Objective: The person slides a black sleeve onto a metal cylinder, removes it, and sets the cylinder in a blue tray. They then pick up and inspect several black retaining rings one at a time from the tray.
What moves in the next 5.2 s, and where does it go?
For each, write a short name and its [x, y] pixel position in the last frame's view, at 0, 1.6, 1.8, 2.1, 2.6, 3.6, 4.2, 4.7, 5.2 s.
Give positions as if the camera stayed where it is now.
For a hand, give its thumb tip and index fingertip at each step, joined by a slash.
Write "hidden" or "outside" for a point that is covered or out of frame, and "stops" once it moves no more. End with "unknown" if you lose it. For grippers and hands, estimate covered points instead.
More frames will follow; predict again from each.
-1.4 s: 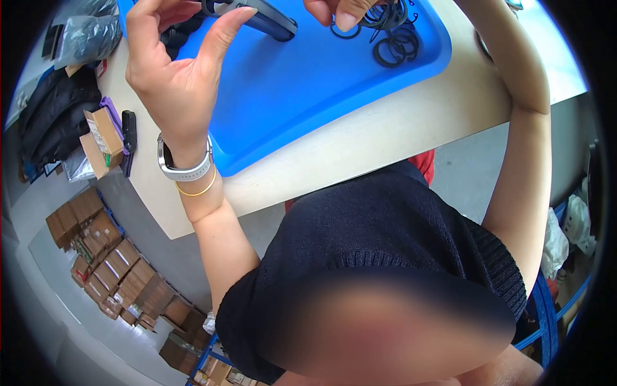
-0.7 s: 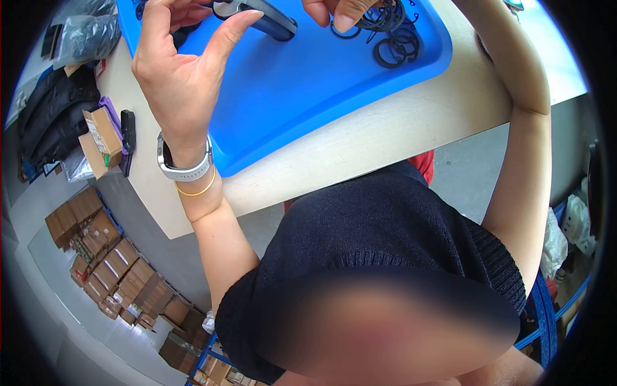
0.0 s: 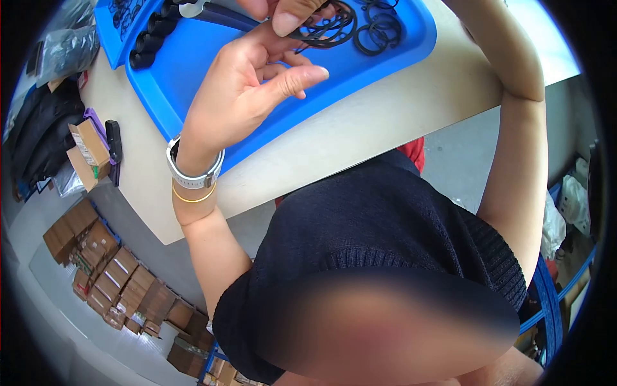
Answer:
bunch of black retaining rings: [326, 24] hidden hidden [345, 18] [336, 13] [330, 4] [330, 4] [326, 5] [315, 17]
black retaining ring: hidden hidden hidden [279, 47] [285, 22] [187, 7] [189, 7] hidden hidden

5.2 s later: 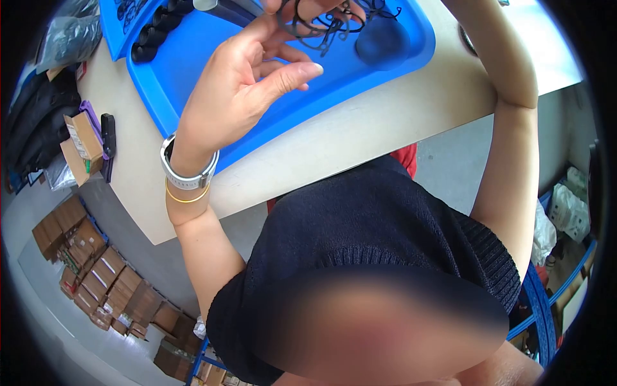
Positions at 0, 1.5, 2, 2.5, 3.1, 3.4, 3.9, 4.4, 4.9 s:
bunch of black retaining rings: [323, 21] [316, 25] hidden hidden [309, 22] [322, 20] [332, 30] stops
left hand: [304, 66]/[306, 28] [277, 41]/[290, 35] unknown
right hand: [304, 22]/[275, 16] [311, 8]/outside unknown

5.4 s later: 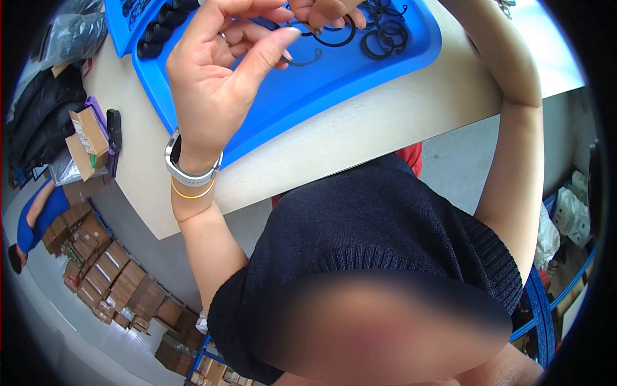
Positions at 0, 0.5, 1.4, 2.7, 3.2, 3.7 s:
bunch of black retaining rings: [333, 27] outside outside outside [326, 12] [338, 18]
black retaining ring: [298, 45] [180, 8] outside hidden hidden hidden
black retaining ring: hidden hidden hidden outside [270, 27] [270, 52]
left hand: [283, 41]/outside [208, 24]/outside [229, 14]/outside [242, 30]/outside [241, 42]/[238, 6] [233, 51]/[241, 20]
right hand: [315, 27]/[315, 32] outside/[299, 0] outside/[298, 3] outside [280, 1]/[290, 6] [274, 27]/[286, 32]

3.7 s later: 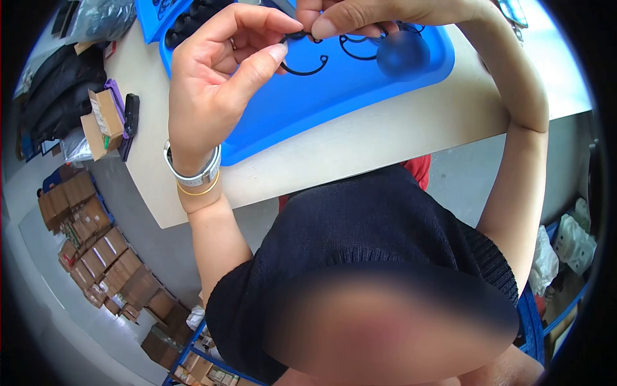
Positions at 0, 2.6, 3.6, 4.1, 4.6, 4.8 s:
black retaining ring: hidden outside [309, 38] [301, 35] [296, 36] [297, 32]
left hand: [269, 49]/[278, 21] [251, 24]/outside [265, 37]/outside [263, 40]/[268, 3] [266, 29]/[273, 13] [277, 36]/[279, 7]
right hand: [311, 32]/[319, 38] outside [316, 19]/[323, 22] [312, 21]/[321, 23] [306, 14]/[319, 22] [306, 13]/[315, 20]

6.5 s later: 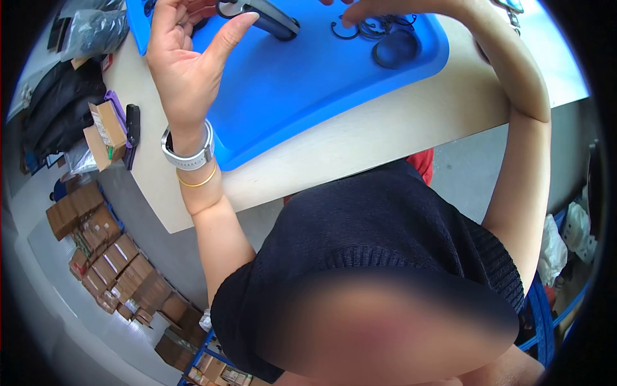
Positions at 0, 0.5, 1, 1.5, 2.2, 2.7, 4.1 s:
small bunch of black retaining rings: [374, 24] [345, 25] [354, 33] [375, 28] [319, 32] [337, 34] [312, 9]
left hand: [255, 22]/outside [267, 20]/outside [314, 73]/[293, 50] [334, 83]/[325, 49] [313, 50]/[315, 49] [285, 39]/[299, 38] [261, 24]/[265, 19]
right hand: [349, 21]/outside [367, 21]/[341, 2] [371, 33]/[357, 17] [399, 23]/[386, 16] [331, 41]/[312, 29] [335, 28]/[312, 12] [295, 18]/[278, 6]

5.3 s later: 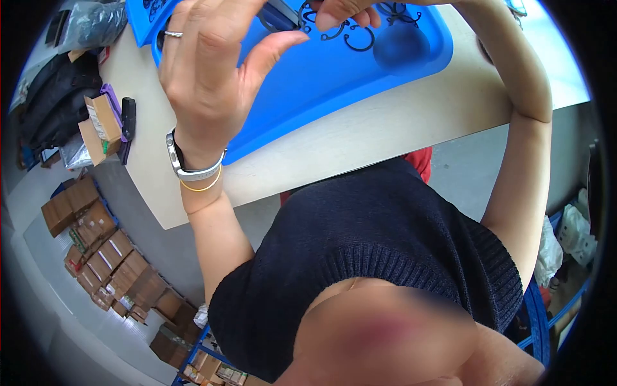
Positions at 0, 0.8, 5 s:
small bunch of black retaining rings: [325, 19] [335, 12] [316, 2]
left hand: [292, 45]/outside [248, 4]/outside [220, 13]/outside
right hand: [316, 28]/outside [336, 26]/[310, 9] outside

